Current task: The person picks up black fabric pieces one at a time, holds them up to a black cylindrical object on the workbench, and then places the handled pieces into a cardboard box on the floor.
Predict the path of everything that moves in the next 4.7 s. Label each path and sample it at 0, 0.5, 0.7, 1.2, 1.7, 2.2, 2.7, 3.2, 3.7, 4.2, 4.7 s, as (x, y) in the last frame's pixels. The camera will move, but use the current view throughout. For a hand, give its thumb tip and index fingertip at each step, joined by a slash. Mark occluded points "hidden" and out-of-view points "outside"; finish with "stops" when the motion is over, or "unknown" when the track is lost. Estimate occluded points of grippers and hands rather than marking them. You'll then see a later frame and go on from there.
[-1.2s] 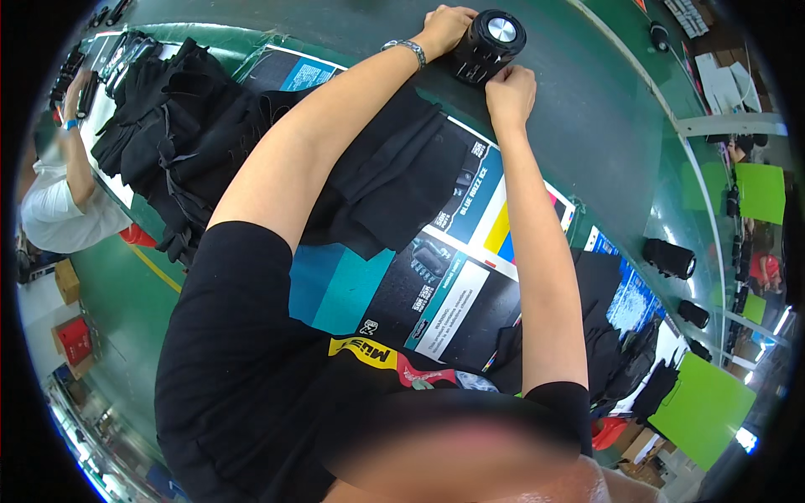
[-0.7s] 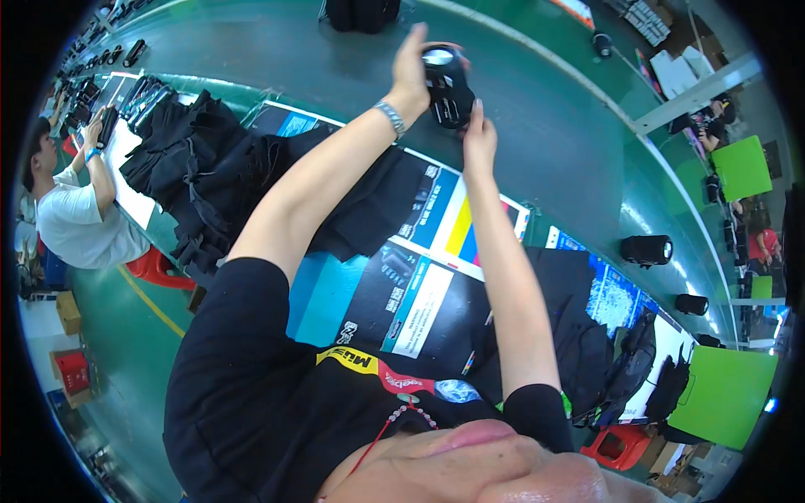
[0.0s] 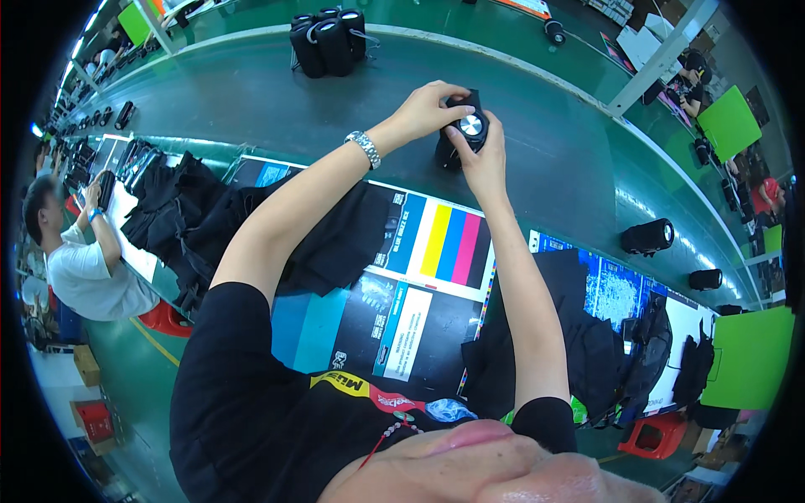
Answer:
black cylindrical speaker: (462, 132) (470, 135) (474, 134) (488, 138) (506, 153) (538, 193) stops
black fabric piece: (562, 277) (562, 277) (562, 277) (562, 277) (562, 277) (562, 277) (562, 277) (562, 277) (562, 277) (562, 277) (540, 266)
left hand: (471, 107)/(463, 92) (491, 96)/(486, 91) (503, 98)/(497, 93) (497, 69)/(496, 68) (491, 112)/(503, 131) (429, 139)/(427, 127) (315, 253)/(309, 228) (301, 237)/(290, 217) (401, 303)/(404, 285) (454, 303)/(457, 300) (460, 311)/(459, 309)
right hand: (449, 132)/(484, 112) (457, 129)/(493, 123) (464, 130)/(496, 125) (553, 120)/(528, 122) (528, 125)/(510, 131) (575, 163)/(560, 166) (386, 237)/(409, 217) (359, 259)/(362, 248) (491, 274)/(493, 260) (551, 293)/(563, 278) (531, 281)/(544, 268)

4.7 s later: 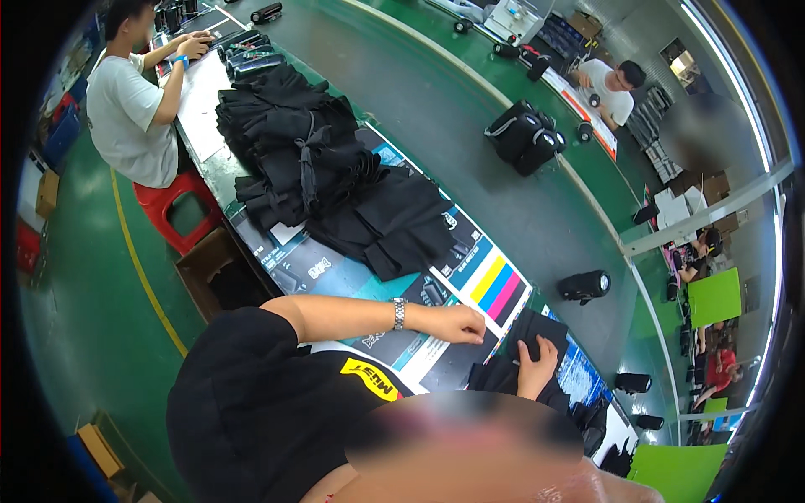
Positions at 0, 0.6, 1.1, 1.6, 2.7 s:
black fabric piece: (538, 336) (588, 339) (479, 301) (474, 297) (492, 295)
left hand: (479, 341)/(476, 340) (481, 334)/(481, 336) (484, 287)/(485, 282) (485, 276)/(475, 292) (479, 278)/(481, 282)
right hand: (529, 343)/(541, 337) (594, 351)/(591, 350) (500, 289)/(494, 297) (488, 294)/(485, 298) (487, 299)/(487, 299)

